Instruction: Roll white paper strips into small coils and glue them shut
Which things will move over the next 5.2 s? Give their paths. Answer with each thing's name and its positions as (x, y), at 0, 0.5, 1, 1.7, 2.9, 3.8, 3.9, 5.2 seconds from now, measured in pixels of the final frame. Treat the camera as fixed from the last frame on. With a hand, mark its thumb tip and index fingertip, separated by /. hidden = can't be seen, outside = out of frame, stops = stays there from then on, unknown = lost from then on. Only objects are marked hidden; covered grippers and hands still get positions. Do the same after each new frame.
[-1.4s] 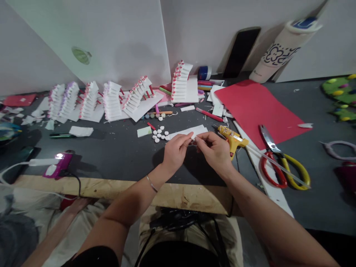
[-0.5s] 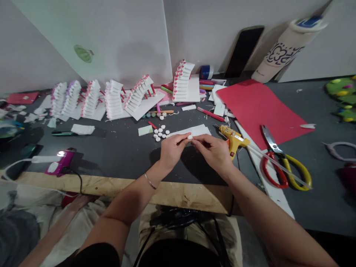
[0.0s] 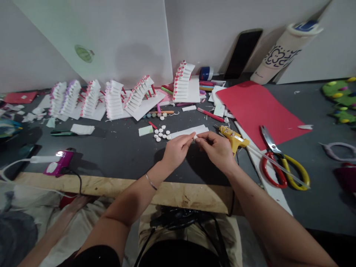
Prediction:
left hand: (191, 140)/(197, 135) (194, 140)/(196, 136) (197, 144)/(192, 143) (196, 143)/(197, 136) (199, 146)/(195, 142) (194, 141)/(197, 134) (195, 142)/(198, 134) (196, 141)/(194, 139)

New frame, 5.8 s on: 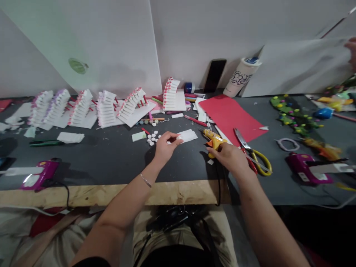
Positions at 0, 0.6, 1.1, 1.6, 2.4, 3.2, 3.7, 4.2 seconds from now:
yellow hot glue gun: (215, 140) (229, 131) (209, 140) (208, 141) (205, 143) (214, 132) (212, 136) (212, 134)
left hand: (183, 140)/(179, 139) (182, 140)/(179, 138) (180, 138)/(177, 137) (183, 140)/(179, 137) (181, 139)/(178, 137) (186, 140)/(181, 139) (188, 144)/(181, 143) (190, 147)/(183, 146)
right hand: (208, 149)/(218, 153) (220, 138)/(222, 137) (199, 147)/(199, 147) unknown

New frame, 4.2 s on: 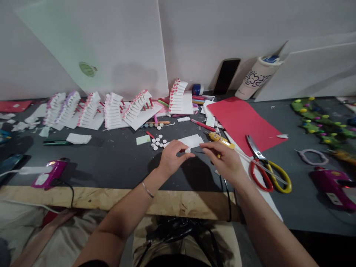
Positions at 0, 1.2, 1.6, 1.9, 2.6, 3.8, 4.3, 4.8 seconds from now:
small white paper coil: (188, 151) (187, 149) (187, 149) (187, 148) (189, 151) (189, 147) (187, 145) (183, 145)
left hand: (196, 156)/(189, 154) (194, 153)/(190, 149) (193, 153)/(189, 149) (194, 153)/(190, 148) (194, 155)/(192, 148) (191, 150)/(191, 145) (188, 149)/(190, 144) (184, 147)/(185, 144)
right hand: (205, 150)/(200, 148) (199, 153)/(189, 151) (195, 153)/(189, 151) (198, 151)/(192, 149) (195, 152)/(192, 152) (198, 147)/(197, 144) (198, 147)/(196, 145) (198, 149)/(197, 150)

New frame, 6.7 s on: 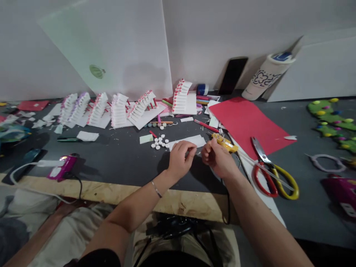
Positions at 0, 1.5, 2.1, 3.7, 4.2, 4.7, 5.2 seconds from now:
left hand: (196, 150)/(196, 153) (202, 154)/(206, 149) (189, 178)/(189, 175) (217, 146)/(219, 130) (202, 152)/(202, 145) (195, 161)/(199, 161) (183, 165)/(185, 168)
right hand: (212, 138)/(211, 154) (225, 132)/(213, 141) (243, 125)/(243, 139) (212, 131)/(202, 122) (206, 148)/(191, 139) (200, 161)/(189, 149) (193, 167)/(182, 160)

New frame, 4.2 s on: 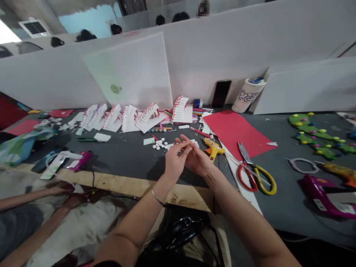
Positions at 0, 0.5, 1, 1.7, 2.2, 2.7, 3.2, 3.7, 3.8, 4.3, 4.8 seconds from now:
white paper strip: (180, 146) (180, 146) (180, 146) (180, 146) (180, 146) (184, 144) (189, 139) (193, 149) (191, 146) (196, 147) (199, 137)
left hand: (189, 147)/(190, 143) (183, 153)/(187, 154) (175, 158)/(177, 162) (184, 163)/(183, 170) (187, 163)/(185, 167) (180, 149)/(180, 148) (183, 144)/(183, 142) (187, 148)/(188, 149) (186, 148)/(188, 148) (160, 151)/(163, 154) (179, 124)/(178, 129)
right hand: (191, 143)/(182, 138) (186, 152)/(179, 145) (181, 157)/(174, 153) (189, 148)/(190, 148) (202, 138)/(201, 144) (305, 108)/(250, 129) unknown

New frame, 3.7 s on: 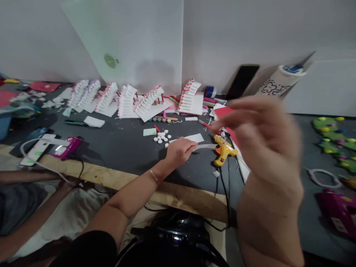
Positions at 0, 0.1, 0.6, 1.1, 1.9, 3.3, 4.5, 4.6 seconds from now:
white paper strip: (202, 147) (199, 144) (207, 145) (211, 133) (182, 161) (151, 149) (181, 171) (181, 171)
left hand: (195, 146)/(196, 146) (193, 145)/(195, 145) (163, 147)/(165, 150) (189, 116)/(186, 121) (172, 164)/(174, 164) (129, 149)/(134, 147) (161, 170)/(163, 172) (162, 170)/(162, 172)
right hand: (227, 126)/(223, 107) (193, 150)/(192, 130) (215, 147)/(215, 148) (219, 142)/(217, 142) (192, 163)/(190, 164) (186, 186)/(188, 162) (198, 177)/(197, 177) (199, 176)/(196, 177)

